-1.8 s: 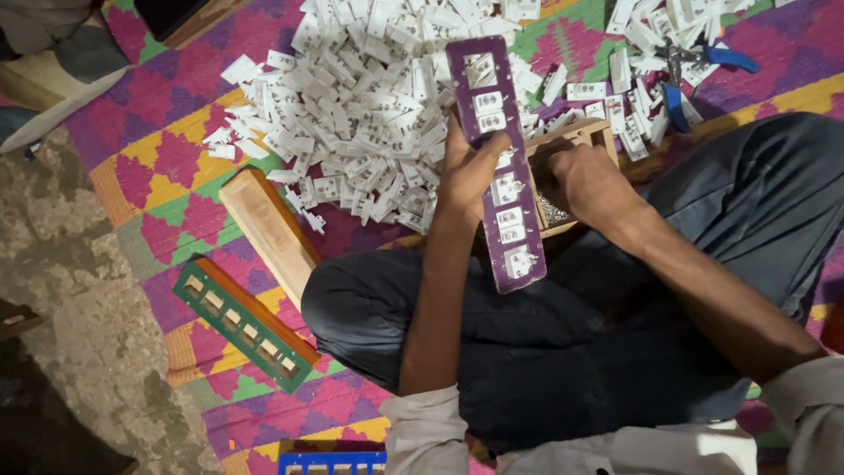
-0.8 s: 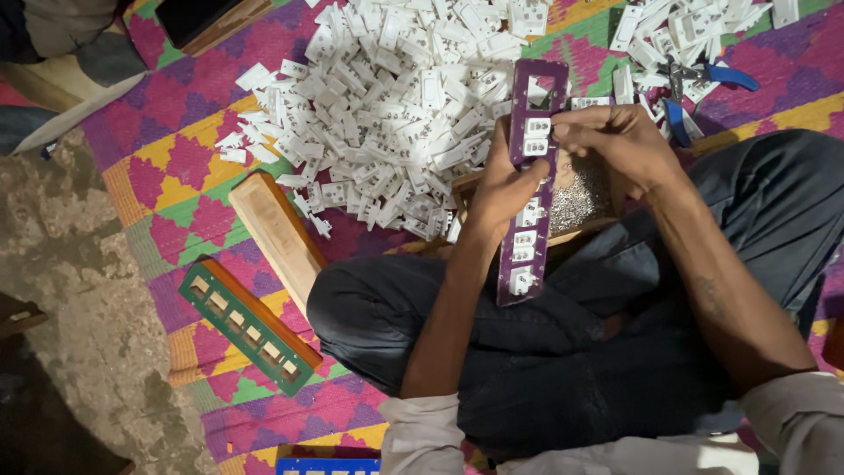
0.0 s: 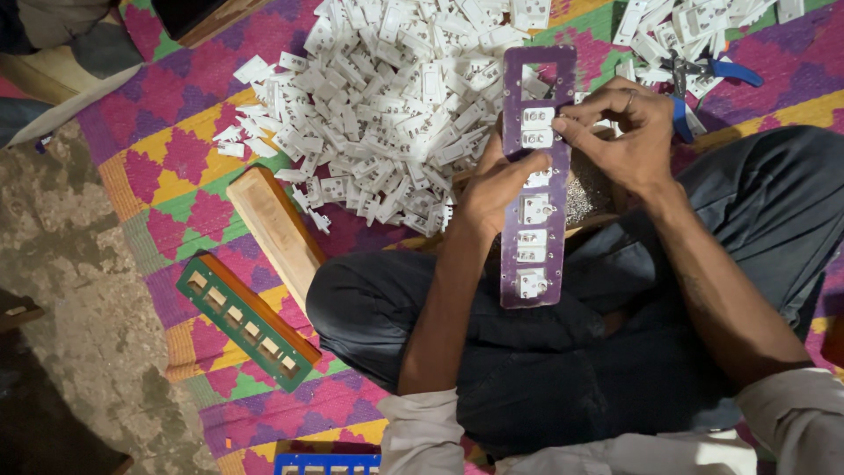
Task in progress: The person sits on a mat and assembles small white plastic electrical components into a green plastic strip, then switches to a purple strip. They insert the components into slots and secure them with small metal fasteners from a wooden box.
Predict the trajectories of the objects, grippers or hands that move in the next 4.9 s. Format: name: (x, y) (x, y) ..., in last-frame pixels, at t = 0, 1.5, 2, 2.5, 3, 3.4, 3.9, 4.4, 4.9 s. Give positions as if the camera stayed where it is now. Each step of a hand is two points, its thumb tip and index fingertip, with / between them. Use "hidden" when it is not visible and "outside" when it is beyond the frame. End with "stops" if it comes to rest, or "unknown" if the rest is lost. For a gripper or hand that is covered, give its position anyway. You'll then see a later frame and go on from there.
purple plastic switch strip: (535, 178) (530, 176) (522, 198) (513, 201) (508, 205) (519, 196) (520, 195) (512, 199) (513, 197)
white plastic socket component: hidden hidden hidden hidden (553, 72) (568, 64) (525, 104) (511, 111) (513, 110)
left hand: (547, 158)/(527, 111) (537, 159)/(525, 118) (533, 154)/(528, 132) (533, 135)/(532, 128) (524, 139)/(523, 131) (528, 135)/(511, 112) (539, 140)/(529, 100) (527, 135)/(518, 110) (529, 134)/(513, 106)
right hand: (560, 122)/(567, 108) (554, 148)/(563, 118) (554, 20)/(556, 12) (563, 78)/(580, 41) (564, 86)/(568, 56) (588, 74)/(593, 63) (570, 154)/(547, 122) (498, 231)/(493, 213) (526, 184)/(520, 167)

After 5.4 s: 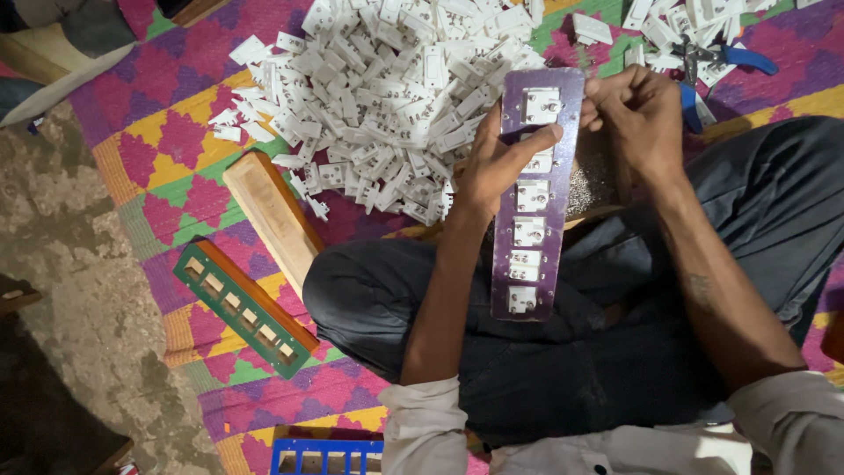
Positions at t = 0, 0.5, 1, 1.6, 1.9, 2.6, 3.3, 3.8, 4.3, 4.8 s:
purple plastic switch strip: (534, 195) (536, 198) (534, 195) (529, 199) (529, 200) (531, 206) (526, 207) (527, 208) (583, 192) (494, 42)
white plastic socket component: (541, 106) (542, 110) (540, 108) (532, 111) (531, 112) (536, 119) (528, 120) (528, 121) (623, 99) hidden
left hand: (557, 130)/(546, 97) (559, 134)/(548, 102) (558, 136)/(550, 101) (548, 131)/(535, 105) (549, 131)/(534, 104) (549, 137)/(541, 103) (539, 142)/(529, 115) (537, 144)/(531, 117) (584, 152)/(564, 113) (530, 111)/(490, 55)
right hand: (594, 84)/(594, 96) (584, 113)/(577, 111) (589, 100)/(571, 97) (575, 183)/(579, 175) (578, 171)/(581, 150) (570, 123)/(564, 112) (553, 153)/(566, 131) (556, 154)/(559, 129) (659, 69)/(647, 106) (526, 196)/(517, 183)

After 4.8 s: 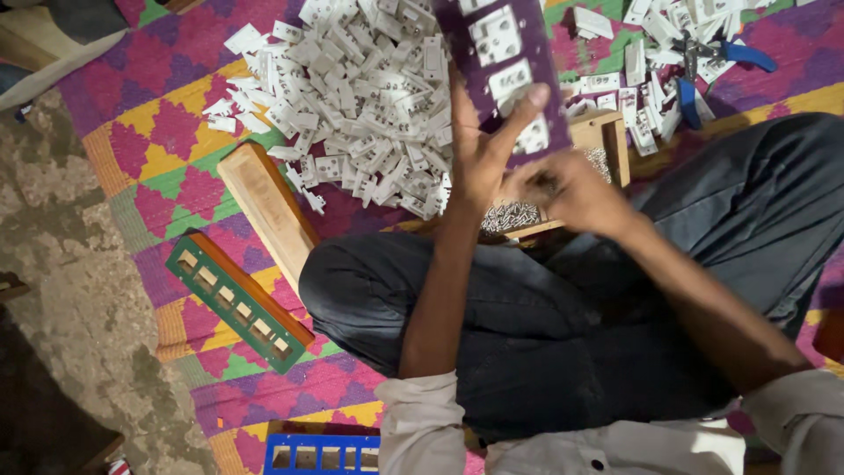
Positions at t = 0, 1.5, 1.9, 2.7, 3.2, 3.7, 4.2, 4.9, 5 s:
purple plastic switch strip: (496, 37) (506, 51) (469, 58) (504, 59) (495, 68) (486, 69) (440, 55) (519, 81) (521, 81)
left hand: (531, 107)/(492, 50) (533, 101)/(501, 63) (503, 93)/(468, 65) (532, 100)/(488, 66) (528, 106)/(458, 81) (515, 104)/(473, 72) (486, 91)/(440, 64) (542, 103)/(524, 81) (542, 104)/(526, 83)
right hand: (526, 193)/(517, 180) (583, 154)/(573, 150) (549, 177)/(549, 168) (550, 148)/(547, 141) (547, 153)/(551, 144) (537, 172)/(546, 145) (524, 232)/(509, 216) (555, 135)/(548, 139) (554, 135)/(549, 144)

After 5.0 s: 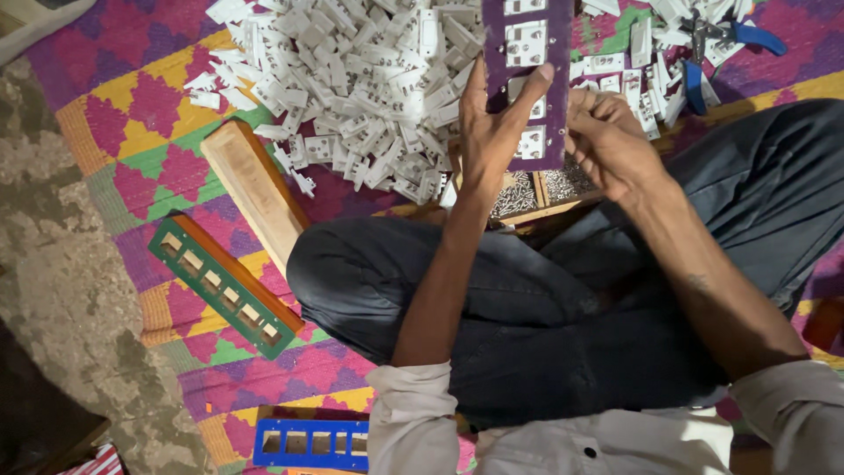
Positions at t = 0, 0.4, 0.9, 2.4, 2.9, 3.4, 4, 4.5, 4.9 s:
purple plastic switch strip: (526, 44) (528, 45) (485, 43) (474, 46) (490, 46) (502, 49) (509, 52) (505, 51) (447, 40)
left hand: (549, 70)/(531, 47) (545, 71)/(527, 55) (509, 58)/(491, 43) (496, 57)/(456, 48) (508, 64)/(484, 48) (519, 75)/(494, 66) (522, 77)/(489, 56) (514, 72)/(482, 54) (473, 55)/(447, 37)
right hand: (559, 106)/(553, 115) (578, 85)/(562, 121) (573, 155)/(560, 147) (556, 174)/(573, 153) (572, 166)/(584, 153) (570, 115)/(567, 105) (549, 132)/(564, 120) (548, 140)/(550, 119) (520, 196)/(516, 183)

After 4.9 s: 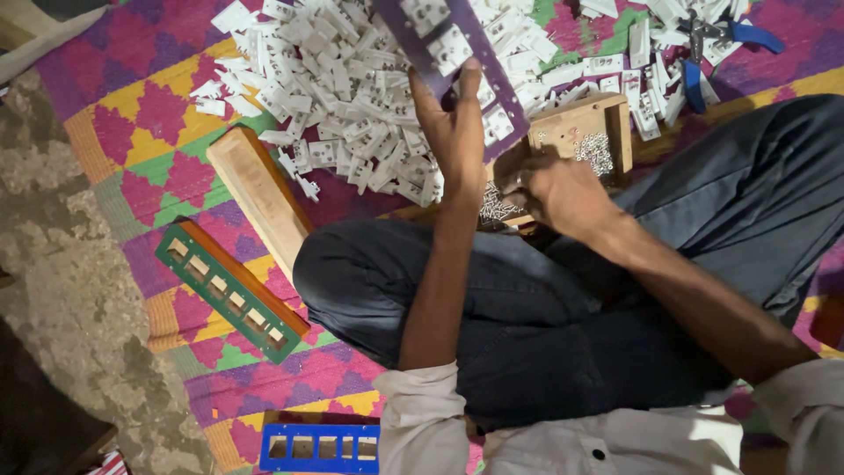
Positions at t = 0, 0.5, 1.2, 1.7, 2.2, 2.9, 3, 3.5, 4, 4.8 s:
purple plastic switch strip: (448, 50) (534, 67) (570, 73) (522, 61) (509, 55) (543, 70) (531, 71) (533, 69) (493, 66) (558, 87)
left hand: (474, 64)/(449, 47) (547, 88)/(527, 58) (572, 95)/(551, 65) (542, 80)/(505, 51) (526, 79)/(493, 53) (549, 90)/(518, 55) (544, 90)/(515, 57) (540, 90)/(497, 54) (521, 82)/(481, 37) (577, 114)/(548, 54)
right hand: (521, 201)/(517, 188) (567, 120)/(557, 107) (592, 105)/(588, 118) (581, 137)/(583, 129) (568, 154)/(573, 141) (571, 111)/(577, 101) (568, 118)/(585, 105) (567, 133)/(577, 101) (524, 193)/(529, 185) (597, 83)/(585, 103)

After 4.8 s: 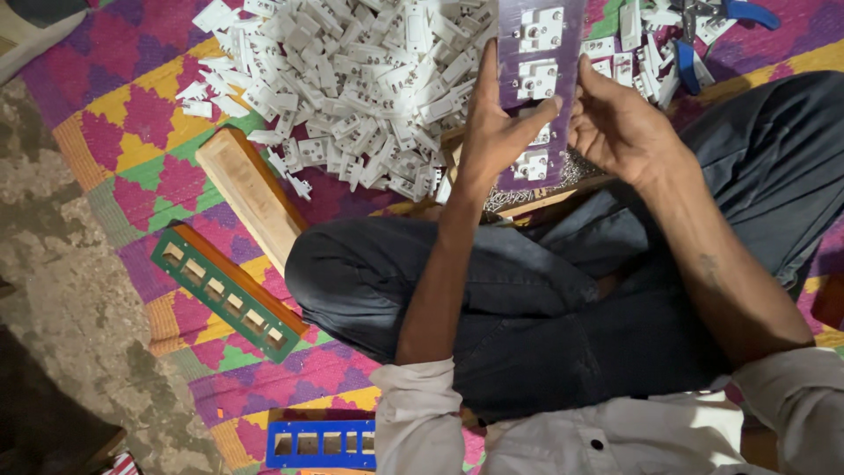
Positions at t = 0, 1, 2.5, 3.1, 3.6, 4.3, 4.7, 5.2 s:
purple plastic switch strip: (538, 74) (523, 74) (521, 71) (523, 81) (516, 87) (508, 92) (552, 109) (541, 107)
left hand: (558, 101)/(526, 40) (548, 97)/(516, 37) (531, 94)/(475, 47) (537, 106)/(487, 50) (528, 105)/(496, 49) (533, 82)/(508, 39) (573, 109)/(547, 51) (563, 103)/(540, 59)
right hand: (578, 68)/(567, 89) (554, 119)/(549, 105) (574, 92)/(570, 86) (557, 103)/(573, 94) (552, 112)/(561, 97) (533, 162)/(526, 146) (576, 81)/(569, 76) (601, 65)/(571, 92)

